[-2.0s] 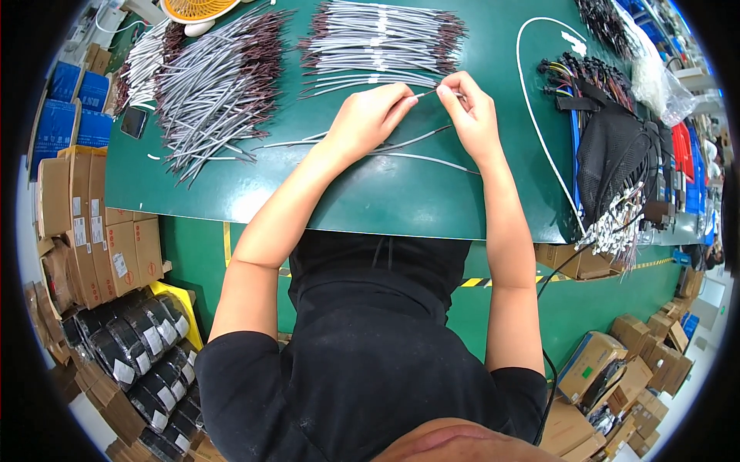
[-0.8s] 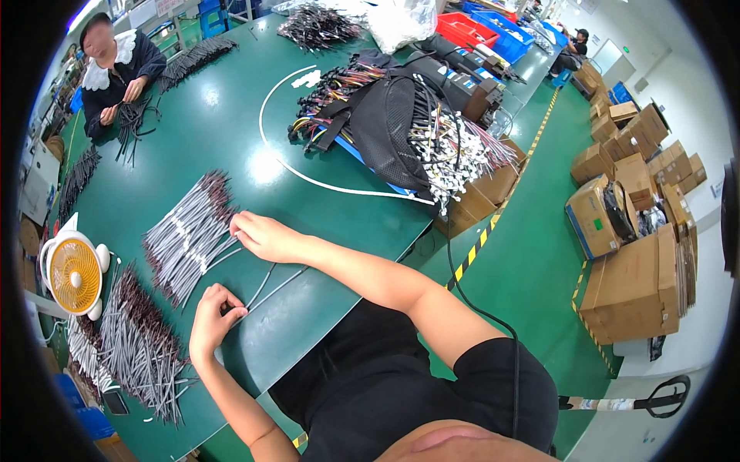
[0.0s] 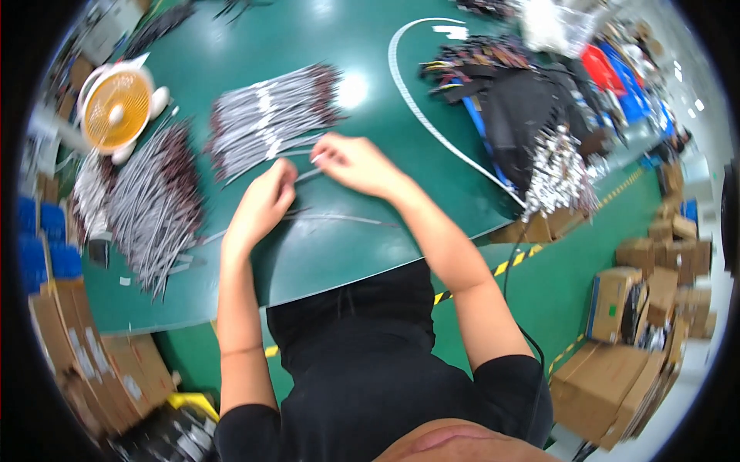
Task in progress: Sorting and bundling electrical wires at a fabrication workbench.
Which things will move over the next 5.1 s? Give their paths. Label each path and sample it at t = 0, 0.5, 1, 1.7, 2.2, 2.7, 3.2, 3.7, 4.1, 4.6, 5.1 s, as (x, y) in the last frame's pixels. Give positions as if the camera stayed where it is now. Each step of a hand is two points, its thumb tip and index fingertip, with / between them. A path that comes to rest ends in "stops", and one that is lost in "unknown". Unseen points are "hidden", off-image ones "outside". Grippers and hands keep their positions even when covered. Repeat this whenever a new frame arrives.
gray wire with brown ends: (275, 194) (253, 192) (249, 204) (249, 203) (258, 195) (263, 201) (275, 172) (275, 158) stops
gray wire with brown ends: (242, 227) (242, 227) (242, 227) (242, 227) (242, 227) (242, 227) (242, 227) (242, 227) (246, 225) (246, 213) (245, 206)
thin white sleeve tube: hidden (336, 147) (333, 157) (333, 168) (344, 149) (331, 158) (345, 139) (361, 130) (348, 133) (333, 163) (326, 171)
left hand: (289, 188)/(288, 181) (304, 168)/(299, 163) (306, 168)/(303, 160) (309, 179)/(306, 168) (299, 163)/(297, 164) (316, 175)/(307, 167) (299, 166)/(290, 163) (285, 161)/(272, 155) (309, 210)/(302, 197) (310, 175)/(307, 171) (312, 176)/(309, 170)
right hand: (317, 162)/(318, 156) (325, 152)/(324, 145) (319, 165)/(319, 154) (319, 171)/(316, 159) (324, 153)/(320, 143) (317, 162)/(321, 159) (328, 141)/(334, 139) (341, 125)/(348, 124) (343, 136)/(341, 130) (327, 165)/(318, 145) (325, 174)/(312, 141)

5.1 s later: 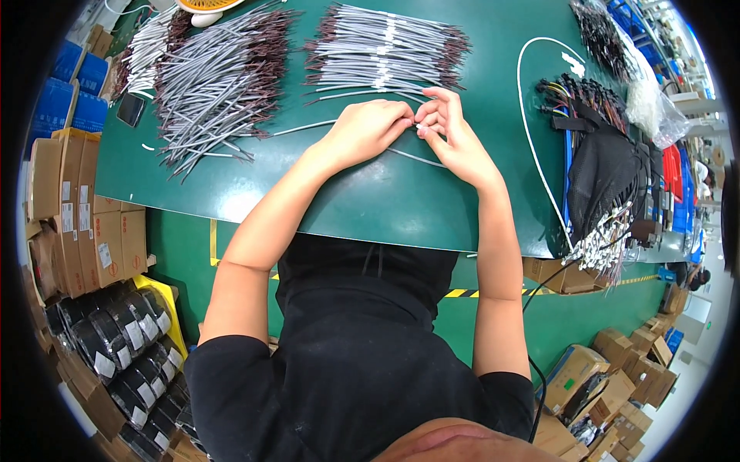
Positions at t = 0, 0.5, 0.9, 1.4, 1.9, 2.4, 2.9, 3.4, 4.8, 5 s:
gray wire with brown ends: (335, 121) (335, 122) (335, 122) (343, 124) (343, 135) (349, 132) (379, 108) (380, 92) hidden hidden
gray wire with brown ends: (407, 155) (407, 155) (407, 155) (407, 155) (407, 155) (407, 155) (407, 155) (407, 155) (351, 122) (351, 122)
thin white sleeve tube: (423, 127) (423, 129) (421, 131) (426, 127) (430, 123) (437, 118) (475, 106) (471, 104) (443, 112) (442, 111)
left hand: (408, 125)/(406, 119) (407, 128)/(404, 122) (408, 131)/(404, 124) (412, 145)/(407, 132) (415, 126)/(406, 126) (413, 124)/(407, 118) (398, 112)/(393, 107) (378, 94)/(376, 87) (410, 110)/(409, 102) (407, 110)/(405, 107)
right hand: (421, 130)/(424, 93) (422, 133)/(424, 89) (420, 136)/(419, 89) (416, 132)/(428, 83) (424, 126)/(427, 129) (416, 118)/(423, 119) (448, 95)/(452, 102) (446, 96)/(454, 105) (429, 111)/(429, 105) (425, 111)/(427, 106)

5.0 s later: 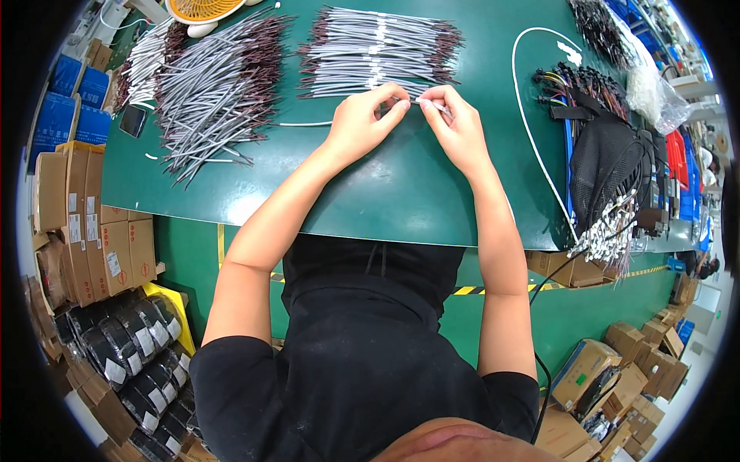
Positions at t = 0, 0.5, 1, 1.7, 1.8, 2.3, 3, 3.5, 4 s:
gray wire with brown ends: (345, 121) (344, 122) (346, 123) (357, 124) (368, 116) (377, 92) hidden hidden hidden
thin white sleeve tube: (438, 106) (435, 109) (432, 119) (434, 103) (451, 100) (466, 92) stops
bunch of gray wires with brown ends: hidden hidden hidden hidden hidden hidden (219, 127) (217, 111) (218, 122)
left hand: (403, 107)/(401, 104) (405, 112)/(404, 110) (405, 123)/(404, 114) (412, 116)/(404, 111) (408, 113)/(401, 110) (375, 85)/(369, 80) (218, 167)/(201, 99) (213, 134)/(206, 89) (214, 137)/(216, 110)
right hand: (421, 107)/(422, 102) (420, 110)/(422, 105) (412, 117)/(417, 121) (419, 102)/(426, 104) (435, 94)/(442, 100) (452, 85)/(458, 90) (461, 84)/(462, 82) (459, 87)/(459, 84) (456, 89)/(454, 87)

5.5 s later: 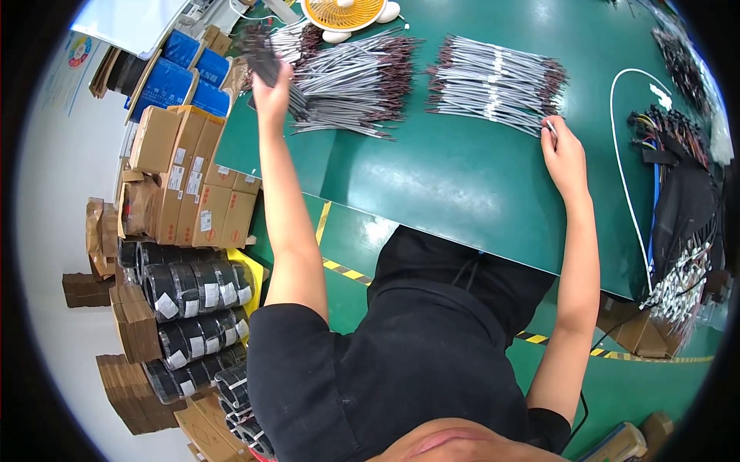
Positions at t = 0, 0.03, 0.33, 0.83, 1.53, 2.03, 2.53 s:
thin white sleeve tube: (550, 129) (550, 130) (545, 132) (558, 120) (544, 132) (553, 128) (571, 132)
stack of gray wires with white sleeves: (495, 83) (495, 83) (495, 83) (495, 83) (499, 81) (503, 59) (503, 60)
bunch of gray wires with brown ends: (275, 79) (270, 75) (237, 62) (480, 177) (483, 192) stops
left hand: (288, 65)/(280, 59) (278, 61)/(271, 56) (253, 45)/(241, 42) (493, 200)/(504, 167) (498, 117)/(493, 107) (502, 82)/(498, 77) (541, 160)/(539, 150)
right hand: (546, 131)/(547, 125) (544, 132)/(545, 126) (541, 137)/(544, 131) (557, 122)/(556, 121) (538, 136)/(543, 132) (549, 129)/(553, 126) (563, 125)/(567, 124)

